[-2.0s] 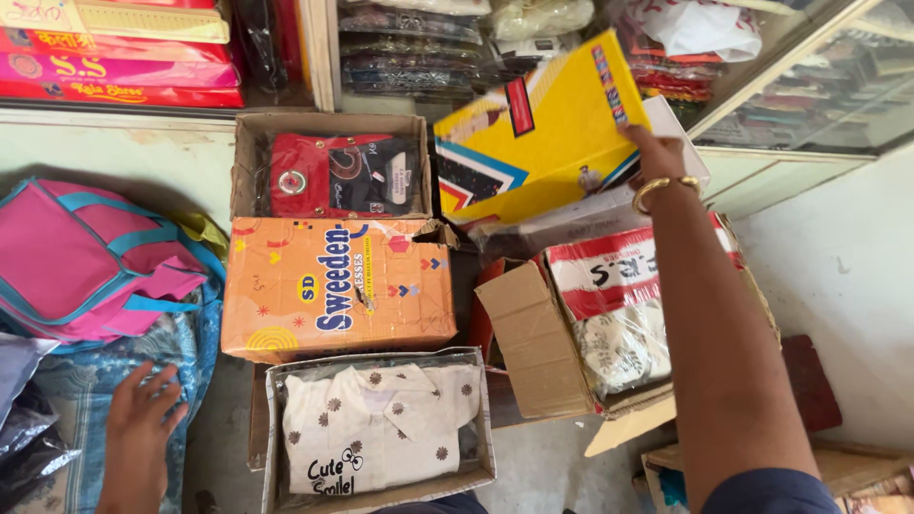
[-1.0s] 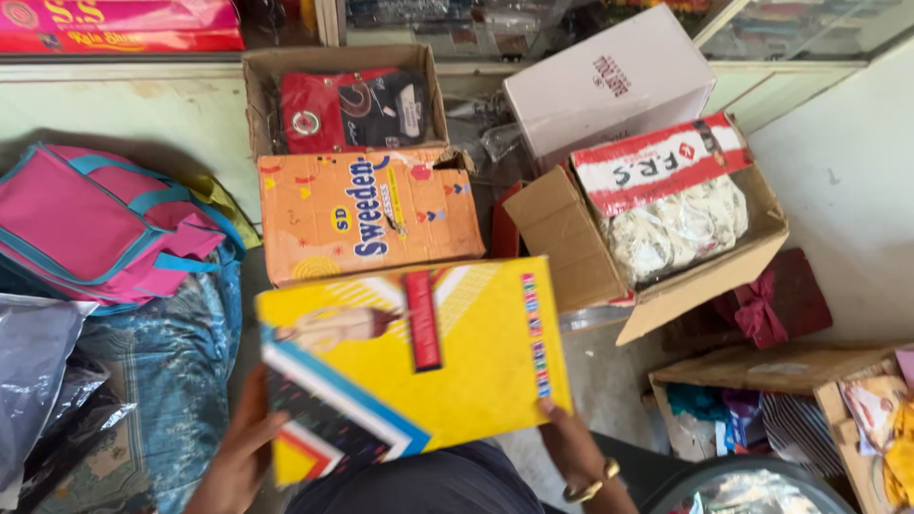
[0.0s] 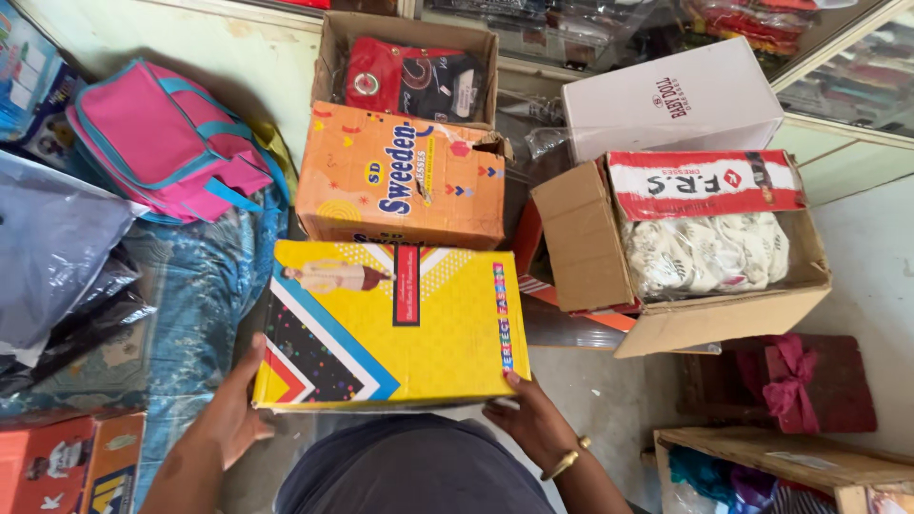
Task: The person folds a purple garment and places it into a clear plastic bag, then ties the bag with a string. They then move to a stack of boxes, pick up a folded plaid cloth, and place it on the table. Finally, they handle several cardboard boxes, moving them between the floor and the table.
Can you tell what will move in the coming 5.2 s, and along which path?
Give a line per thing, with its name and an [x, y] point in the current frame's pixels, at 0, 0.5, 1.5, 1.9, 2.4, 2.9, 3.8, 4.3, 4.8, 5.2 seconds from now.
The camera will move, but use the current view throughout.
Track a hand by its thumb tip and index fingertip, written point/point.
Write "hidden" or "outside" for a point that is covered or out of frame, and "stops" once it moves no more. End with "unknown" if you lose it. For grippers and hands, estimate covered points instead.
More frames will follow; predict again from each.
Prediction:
yellow printed box lid: [393, 324] [396, 306] [406, 308] [406, 309] [398, 318] [398, 308] [396, 312] [396, 319] stops
left hand: [256, 344]/[282, 352] [245, 374]/[263, 351] [260, 358]/[272, 353] [264, 358]/[271, 347] [262, 370]/[272, 361] [387, 394]/[404, 384] [364, 357]/[371, 309] [357, 351]/[367, 306] [325, 329]/[307, 272] [298, 317]/[302, 313]
right hand: [514, 376]/[499, 364] [513, 370]/[491, 367] [514, 381]/[493, 383] [513, 386]/[489, 393] [513, 412]/[490, 402] [514, 392]/[490, 386] [421, 390]/[448, 330] [403, 392]/[420, 333] [441, 370]/[470, 326] [472, 367]/[473, 351]

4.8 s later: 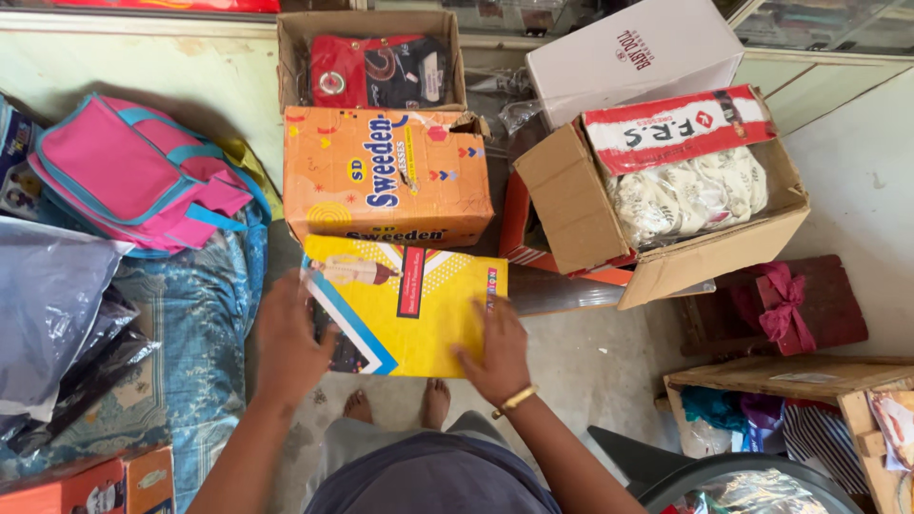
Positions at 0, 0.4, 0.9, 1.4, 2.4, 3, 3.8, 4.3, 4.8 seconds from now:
yellow printed box lid: [403, 308] [399, 310] [358, 364] [205, 466] outside outside stops
orange Sweeden box: [387, 171] [387, 171] [387, 171] [387, 171] [387, 171] [387, 171] [387, 171] [376, 178] [394, 254]
left hand: [335, 330]/[306, 277] [305, 324]/[307, 320] [260, 423]/[269, 404] outside outside outside [242, 349]/[233, 321] [319, 233]/[274, 199] [312, 303]/[297, 286]
right hand: [454, 350]/[475, 303] [483, 342]/[481, 328] [452, 352]/[446, 327] [273, 374]/[269, 358] [40, 466]/[64, 435] [86, 415]/[91, 379] [547, 214]/[531, 208] [470, 210]/[482, 191] [490, 286]/[497, 273]

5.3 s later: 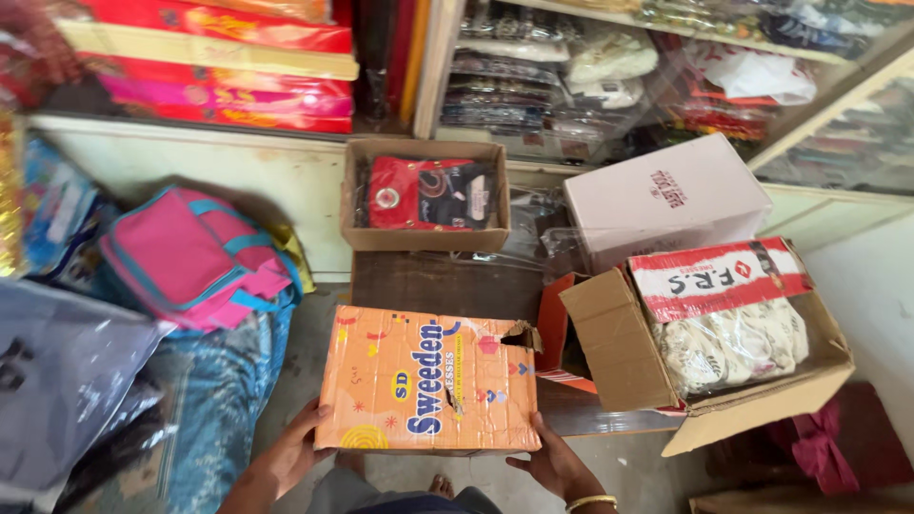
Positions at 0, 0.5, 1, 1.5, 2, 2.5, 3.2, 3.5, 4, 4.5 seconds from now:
orange Sweeden box: [428, 380] [387, 464] outside outside outside outside hidden hidden hidden hidden
left hand: [324, 408]/[338, 395] outside outside outside outside outside [436, 493]/[463, 446] [505, 479]/[538, 438] [563, 373]/[564, 317] [508, 347]/[507, 321]
right hand: [537, 414]/[515, 413] [519, 421]/[489, 436] [339, 423]/[307, 437] outside outside outside/[211, 481] [567, 506]/[604, 458] outside/[672, 482] [658, 493]/[710, 479] [730, 481]/[748, 452]

